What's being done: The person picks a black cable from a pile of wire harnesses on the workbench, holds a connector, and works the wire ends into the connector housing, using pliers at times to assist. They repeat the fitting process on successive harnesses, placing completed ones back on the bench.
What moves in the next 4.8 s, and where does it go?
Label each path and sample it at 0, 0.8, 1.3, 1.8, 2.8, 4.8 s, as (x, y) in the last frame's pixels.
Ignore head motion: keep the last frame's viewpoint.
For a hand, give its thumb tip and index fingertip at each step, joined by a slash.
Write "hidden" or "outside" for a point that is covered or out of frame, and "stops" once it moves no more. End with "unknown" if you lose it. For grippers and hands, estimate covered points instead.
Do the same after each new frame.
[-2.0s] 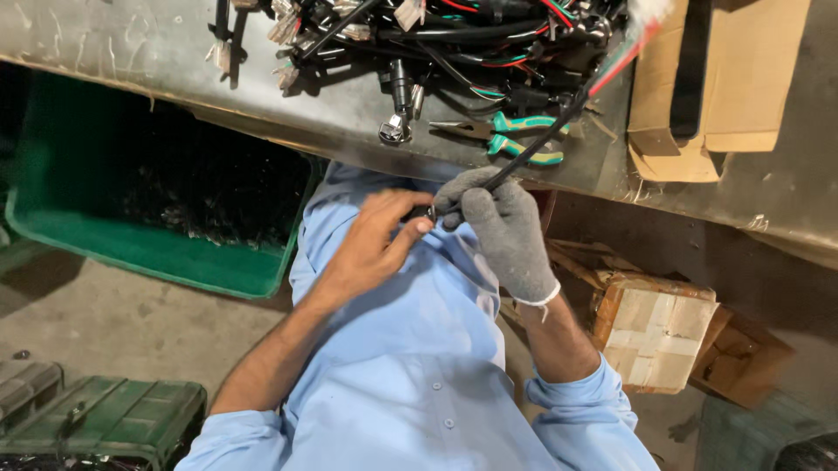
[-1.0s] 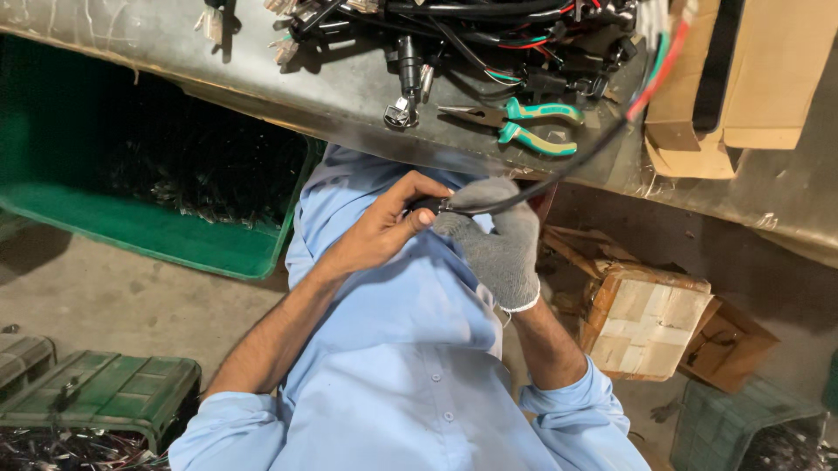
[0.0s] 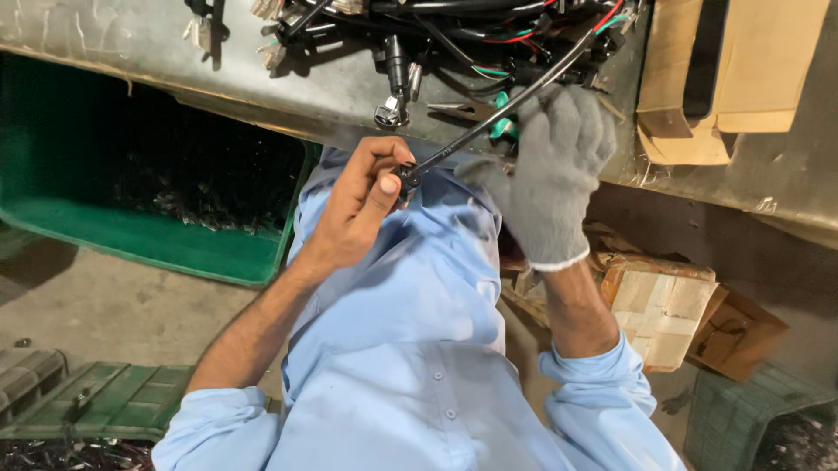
green-handled pliers: (499, 118) (449, 208) (449, 212) (445, 215) (436, 201) (489, 111)
black wire harness: (511, 105) (523, 146) (507, 126) (502, 126) (508, 126) hidden
left hand: (404, 185)/(411, 161) (424, 223)/(423, 204) (425, 209)/(411, 181) (426, 206)/(406, 174) (422, 196)/(409, 159) unknown
right hand: (482, 165)/(513, 134) (440, 217)/(443, 201) (432, 224)/(447, 205) (428, 227)/(444, 212) (415, 211)/(433, 203) (504, 110)/(565, 77)

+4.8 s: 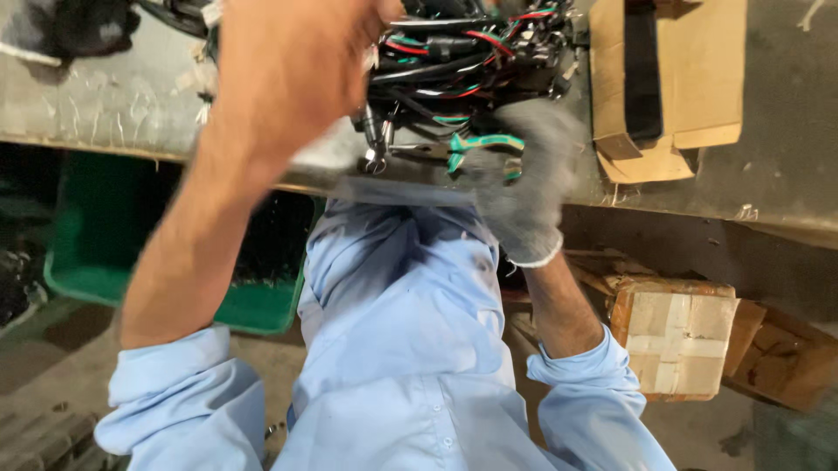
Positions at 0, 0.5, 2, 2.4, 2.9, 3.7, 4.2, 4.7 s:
black wire harness: hidden (422, 222) (533, 176) (540, 190) (558, 187) (543, 218) (488, 176) (430, 143)
right hand: (457, 150)/(501, 118) (455, 230)/(453, 214) (453, 231)/(435, 224) (439, 234)/(431, 219) (413, 251)/(424, 227) (422, 246)/(435, 231) (424, 246)/(436, 227) (426, 211)/(459, 171)

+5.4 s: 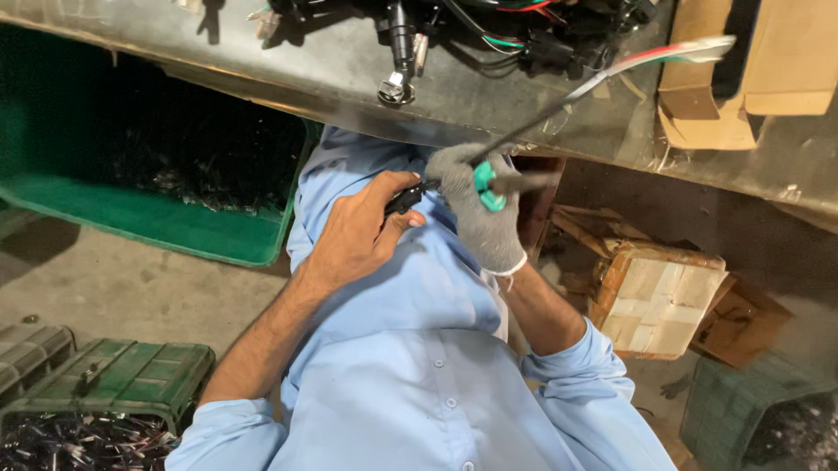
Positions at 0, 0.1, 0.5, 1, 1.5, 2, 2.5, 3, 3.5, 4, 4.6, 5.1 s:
green-handled pliers: (492, 184) (500, 173) (440, 190) (498, 166) (487, 177) (441, 195) (444, 209) (436, 203) (434, 189) (441, 198) (489, 92) (487, 94)
black wire harness: (543, 115) (520, 110) (509, 107) (514, 107) (513, 119) (514, 125) (490, 116) (503, 126) (499, 114) (499, 111) hidden hidden
left hand: (416, 214)/(413, 179) (423, 217)/(413, 178) (424, 216)/(404, 177) (420, 226)/(406, 185) (423, 220)/(408, 182) (426, 221)/(408, 187) (424, 200)/(399, 162) (406, 179)/(401, 151) (415, 189)/(400, 157) (426, 192)/(403, 159) (281, 123)/(231, 87) unknown
right hand: (453, 170)/(446, 169) (459, 168)/(450, 167) (430, 202)/(431, 172) (458, 154)/(451, 158) (443, 177)/(441, 171) (439, 203)/(434, 177) (426, 222)/(442, 200) (418, 213)/(434, 196) (417, 201)/(427, 178) (417, 214)/(426, 184) (456, 115)/(493, 66) (461, 109)/(495, 70)

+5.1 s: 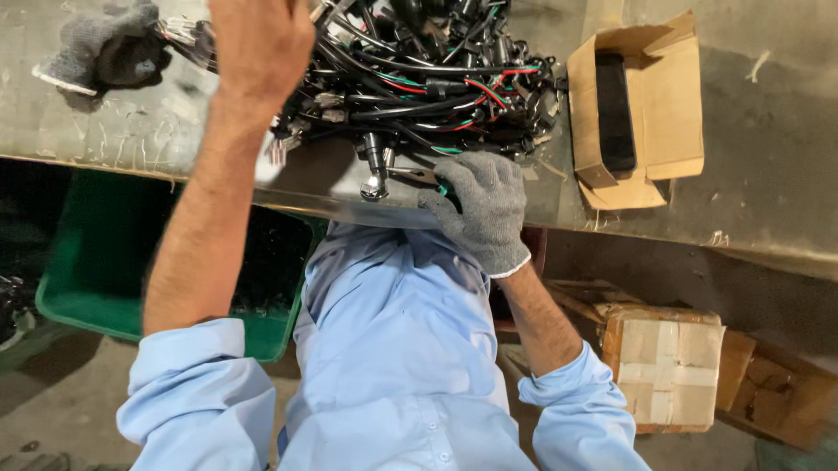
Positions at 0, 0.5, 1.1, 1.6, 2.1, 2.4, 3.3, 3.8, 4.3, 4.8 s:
green-handled pliers: (443, 184) (448, 182) (448, 182) (448, 182) (448, 182) (448, 182) (448, 182) (448, 182) (448, 182) (457, 213)
black wire harness: hidden (380, 67) (498, 173) (329, 245) (409, 279) (422, 261) (515, 212) (521, 211) (484, 201) (455, 189)
right hand: (424, 197)/(443, 167) (458, 168)/(476, 136) (569, 194)/(540, 187) (398, 222)/(407, 159) (424, 287)/(425, 271) (421, 283)/(414, 249) (425, 267)/(422, 248) (427, 275)/(434, 261) (439, 266)/(442, 254) (451, 214)/(464, 185)

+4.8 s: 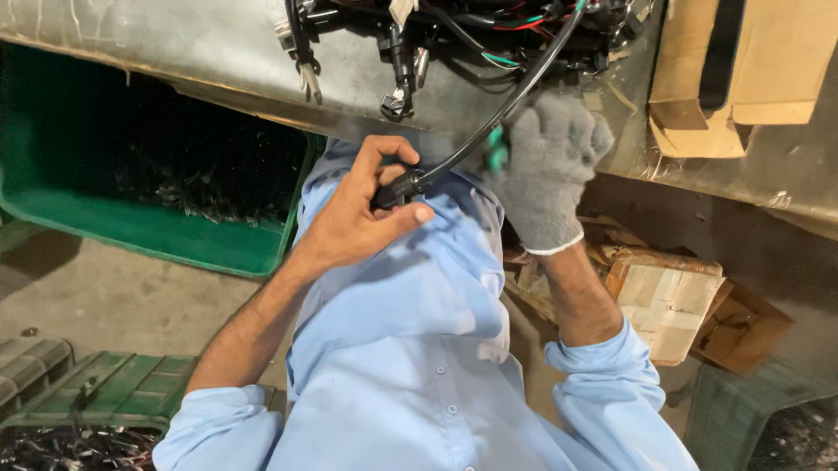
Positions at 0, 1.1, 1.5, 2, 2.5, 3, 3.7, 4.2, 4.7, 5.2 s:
green-handled pliers: (498, 147) (433, 203) (439, 204) (434, 212) (423, 199) (439, 209) (489, 118) (490, 111) stops
black wire harness: (500, 115) (500, 125) (490, 113) (468, 108) (474, 103) (487, 118) hidden hidden hidden hidden
black wire harness: (300, 37) (300, 37) (300, 37) (300, 37) (300, 37) (300, 37) (300, 37) (378, 132) (426, 190) (442, 201)
left hand: (420, 210)/(408, 166) (421, 236)/(403, 199) (415, 221)/(397, 188) (413, 206)/(390, 170) (408, 195)/(389, 156) (412, 212)/(408, 190) (256, 120)/(164, 97) outside (407, 193)/(381, 157) (376, 162)/(347, 155)
right hand: (487, 145)/(511, 109) (425, 212)/(423, 185) (430, 215)/(430, 196) (413, 224)/(433, 206) (404, 209)/(419, 193) (420, 217)/(426, 190) (448, 132)/(484, 90) (510, 108)/(586, 59) (461, 199)/(462, 173) (452, 218)/(447, 191)

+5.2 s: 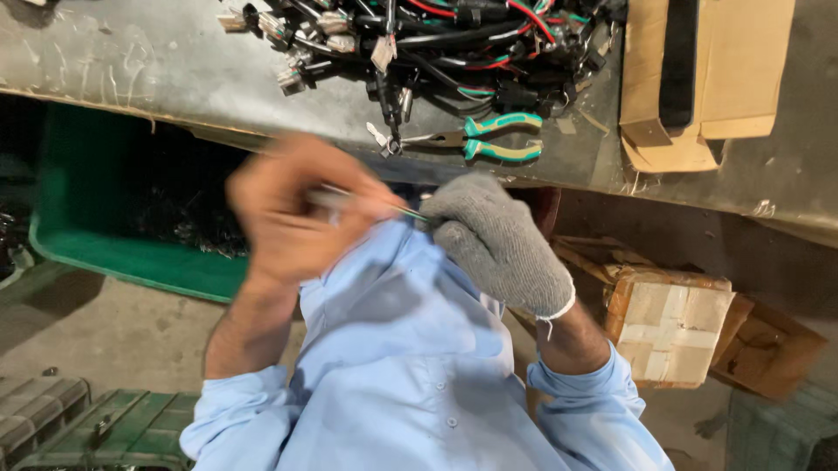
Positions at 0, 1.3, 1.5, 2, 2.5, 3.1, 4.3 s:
green-handled pliers: (471, 139) (471, 139) (471, 139) (471, 139) (482, 162) (481, 216) (441, 233)
black wire harness: (426, 218) (515, 188) (515, 175) (514, 160) (495, 131) (511, 159) (500, 144)
left hand: (361, 184)/(336, 180) (427, 231)/(424, 207) (425, 225)/(429, 202) (430, 228)/(433, 206) (406, 213)/(396, 173) (427, 245)/(414, 211) (420, 224)/(410, 197)
right hand: (438, 236)/(433, 211) (428, 224)/(435, 204) (426, 234)/(437, 211) (435, 224)/(447, 208) (456, 187)/(488, 152) (447, 214)/(445, 208) (426, 245)/(441, 225)

